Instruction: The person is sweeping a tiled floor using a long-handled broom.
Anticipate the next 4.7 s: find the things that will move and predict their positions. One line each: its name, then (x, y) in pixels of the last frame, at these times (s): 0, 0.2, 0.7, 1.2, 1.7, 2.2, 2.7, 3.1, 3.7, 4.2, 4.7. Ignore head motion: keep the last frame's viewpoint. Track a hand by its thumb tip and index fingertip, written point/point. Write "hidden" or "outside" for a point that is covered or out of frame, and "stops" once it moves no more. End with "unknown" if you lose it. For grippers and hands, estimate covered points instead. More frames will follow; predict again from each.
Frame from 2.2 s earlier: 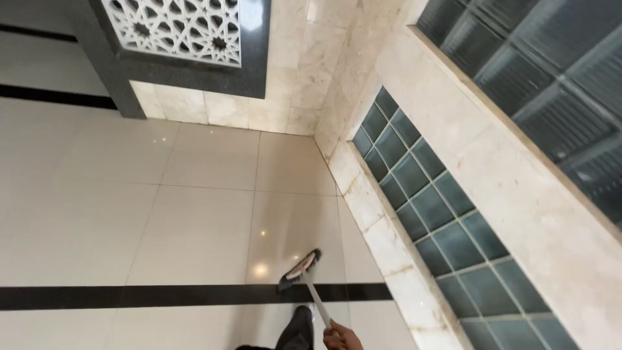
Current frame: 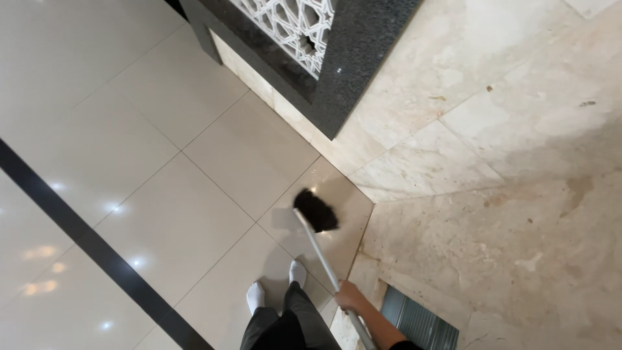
long-handled broom with black bristles: (314, 243) (295, 251) (349, 206) (252, 246) (337, 227) (320, 211) (224, 233) (266, 173) (187, 162) (135, 147) (212, 113)
right hand: (338, 292)/(339, 288) (331, 291)/(329, 282) (361, 229)/(364, 233) (274, 273)/(275, 271) (305, 256)/(319, 257) (303, 242)/(313, 246) (225, 268)/(246, 266) (253, 204)/(267, 208) (180, 199)/(195, 205) (132, 187)/(157, 192) (214, 149)/(223, 149)

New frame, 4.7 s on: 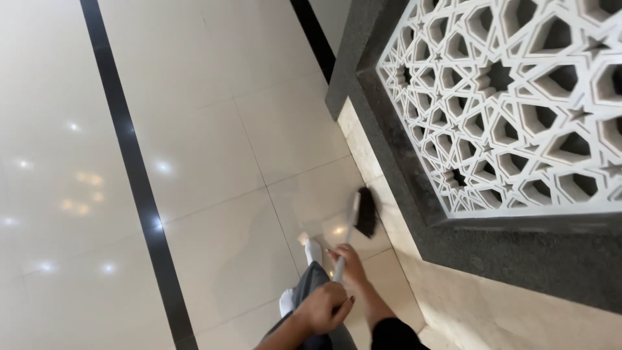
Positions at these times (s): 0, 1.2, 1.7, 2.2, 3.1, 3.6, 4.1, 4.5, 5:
long-handled broom with black bristles: (349, 233) (313, 167) (267, 177) (315, 147) (260, 98) (224, 124) (236, 142) (293, 199) (182, 242)
left hand: (348, 302)/(334, 309) (350, 228)/(341, 240) (335, 217)/(317, 233) (334, 197)/(322, 212) (238, 141)/(221, 153) (221, 161)/(216, 172) (223, 214)/(210, 218) (270, 252)/(255, 264) (218, 320)/(202, 336)
right hand: (325, 250)/(332, 253) (303, 206)/(313, 209) (266, 220)/(278, 222) (308, 178)/(318, 182) (250, 139)/(260, 146) (213, 166)/(219, 172) (217, 178)/(228, 189) (278, 226)/(283, 233) (175, 285)/(196, 288)

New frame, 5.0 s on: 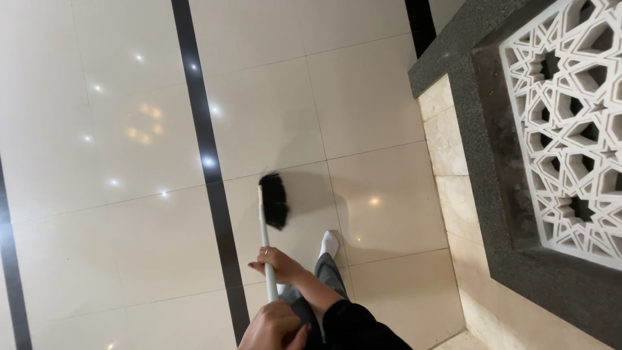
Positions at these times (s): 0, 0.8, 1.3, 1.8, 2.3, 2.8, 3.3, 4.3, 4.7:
long-handled broom with black bristles: (264, 231) (277, 286) outside outside outside outside outside (261, 289) (232, 221)
left hand: (303, 328)/(287, 340) outside outside outside outside outside outside outside (209, 291)/(202, 299)
right hand: (252, 268)/(270, 274) (261, 295)/(271, 302) outside outside outside outside outside (253, 282)/(266, 286) (231, 243)/(245, 244)

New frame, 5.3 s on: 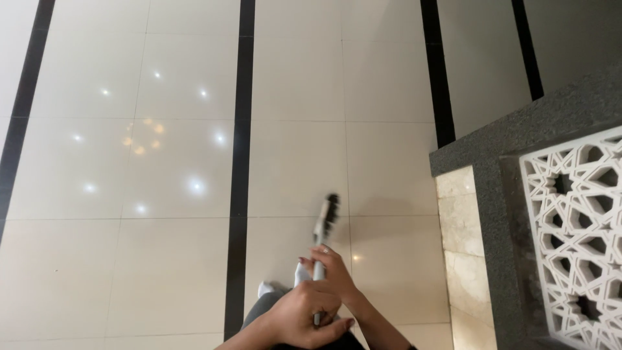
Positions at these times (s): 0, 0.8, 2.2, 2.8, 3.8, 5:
long-handled broom with black bristles: (321, 236) (278, 154) (405, 99) (452, 97) (455, 76) outside
left hand: (346, 311)/(321, 316) (283, 186)/(274, 198) (434, 128)/(417, 134) (471, 128)/(453, 132) (455, 90)/(437, 96) outside
right hand: (300, 262)/(313, 263) (256, 176)/(267, 186) (384, 132)/(391, 139) (421, 129)/(432, 137) (411, 106)/(425, 115) (389, 19)/(401, 33)

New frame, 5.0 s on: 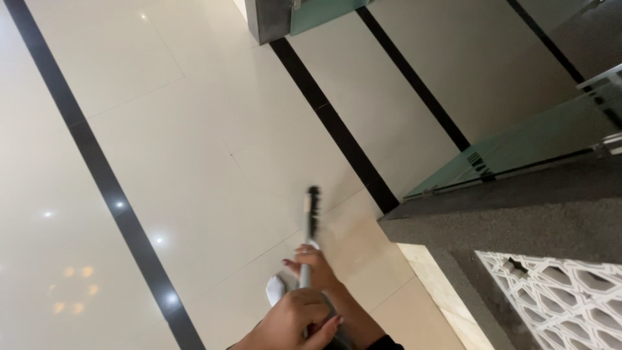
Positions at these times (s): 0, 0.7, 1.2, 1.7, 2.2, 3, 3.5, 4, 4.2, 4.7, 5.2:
long-handled broom with black bristles: (309, 233) (308, 174) (281, 166) (341, 146) (249, 183) (287, 118) (203, 134) (149, 120) (198, 117) (232, 147) (164, 160)
left hand: (337, 321)/(316, 326) (326, 217)/(320, 228) (346, 200)/(334, 210) (351, 186)/(342, 201) (299, 208)/(296, 224) (286, 155)/(272, 167) (203, 177)/(190, 190) (144, 175)/(115, 185) (158, 155)/(139, 168) (210, 162)/(204, 176) (168, 172)/(161, 186)
right hand: (284, 263)/(305, 271) (293, 211)/(302, 214) (280, 204)/(292, 204) (325, 182)/(333, 185) (255, 222)/(264, 221) (275, 158)/(289, 158) (195, 180)/(201, 181) (137, 170)/(159, 173) (188, 165)/(204, 170) (248, 173)/(245, 178) (201, 188)/(201, 192)

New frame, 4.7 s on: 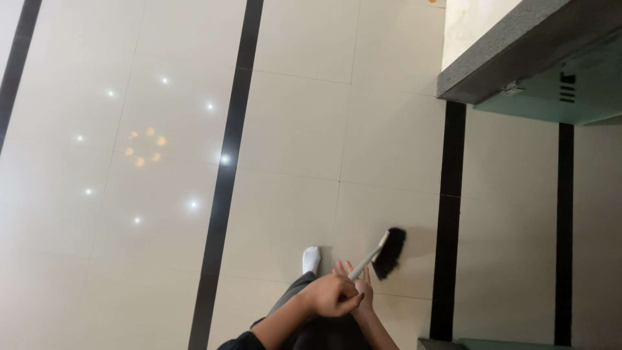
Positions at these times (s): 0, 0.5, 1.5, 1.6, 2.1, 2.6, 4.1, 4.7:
long-handled broom with black bristles: (371, 256) (305, 220) (442, 208) (452, 206) (371, 159) (449, 104) (398, 16) (445, 56)
left hand: (358, 302)/(343, 306) (323, 301)/(308, 308) (452, 258)/(431, 263) (453, 244)/(433, 250) (416, 208)/(403, 216) (471, 149)/(465, 159) (475, 45)/(453, 51) (433, 74)/(415, 78)
right hand: (360, 269)/(351, 262) (307, 236)/(306, 243) (419, 217)/(417, 224) (425, 218)/(421, 225) (351, 191)/(351, 194) (419, 162)/(417, 130) (375, 66)/(381, 74) (402, 87)/(407, 95)

